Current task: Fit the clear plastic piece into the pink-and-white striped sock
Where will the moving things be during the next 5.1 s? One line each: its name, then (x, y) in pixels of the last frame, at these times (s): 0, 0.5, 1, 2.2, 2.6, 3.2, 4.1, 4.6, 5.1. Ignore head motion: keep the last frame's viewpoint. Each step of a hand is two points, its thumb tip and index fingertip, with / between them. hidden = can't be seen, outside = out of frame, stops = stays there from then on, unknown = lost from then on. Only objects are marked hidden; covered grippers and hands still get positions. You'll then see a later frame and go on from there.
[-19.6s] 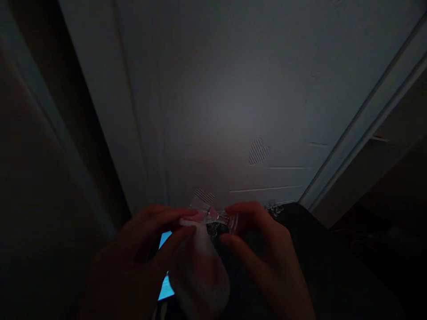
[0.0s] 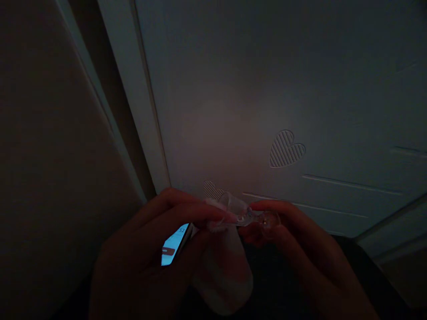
small clear stemmed glass: (246, 216) (248, 217) (259, 212) (231, 212) (228, 208) (216, 211) (229, 221) (217, 212) (219, 209)
pink-and-white striped sock: hidden (219, 268) hidden (228, 273) (232, 275) (218, 277) (216, 278) (232, 259) (227, 265)
right hand: (270, 225)/(252, 211) (264, 239)/(266, 210) (274, 227)/(279, 206) (251, 238)/(245, 217) (243, 242)/(241, 214) (251, 239)/(239, 222) (256, 229)/(251, 233) (262, 226)/(258, 229) (260, 226)/(254, 225)

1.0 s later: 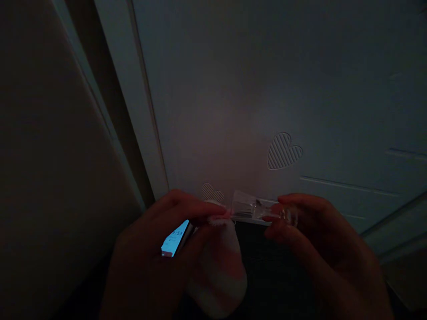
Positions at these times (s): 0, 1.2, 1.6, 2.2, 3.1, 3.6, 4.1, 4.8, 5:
small clear stemmed glass: (262, 211) (232, 211) (229, 206) (217, 210) (230, 220) (218, 211) (219, 208) (221, 207) (217, 204)
pink-and-white striped sock: hidden (230, 276) (235, 278) (219, 280) (217, 281) (235, 260) (229, 267) (232, 274) (230, 275)
right hand: (278, 227)/(282, 204) (254, 238)/(247, 216) (246, 242)/(243, 213) (254, 239)/(241, 221) (259, 228)/(254, 232) (265, 225)/(261, 228) (264, 225)/(256, 224) (265, 232)/(246, 236) (260, 238)/(245, 237)

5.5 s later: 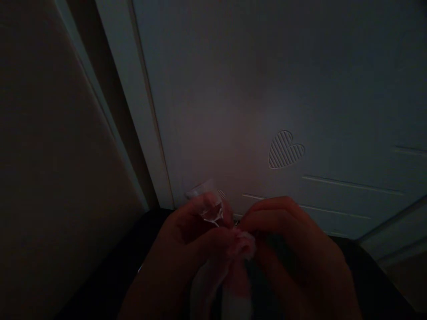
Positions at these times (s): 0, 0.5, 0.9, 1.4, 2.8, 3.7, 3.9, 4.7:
small clear stemmed glass: (212, 212) (213, 217) (209, 212) (211, 210) (232, 229) (226, 239) (233, 245) (234, 228)
pink-and-white striped sock: (225, 274) (227, 277) (241, 269) (247, 274) (245, 280) (260, 269) (254, 262) (240, 264)
left hand: (239, 232)/(228, 226) (235, 234)/(232, 213) (227, 218)/(220, 207) (229, 214)/(229, 209) (235, 230)/(236, 200) (236, 248)/(229, 229) (236, 254)/(235, 232) (236, 237)/(242, 218)
right hand: (251, 238)/(240, 238) (249, 243)/(243, 245) (268, 228)/(262, 224) (254, 237)/(255, 228) (270, 237)/(264, 239) (265, 219)/(266, 203) (261, 221)/(259, 208) (251, 230)/(250, 221)

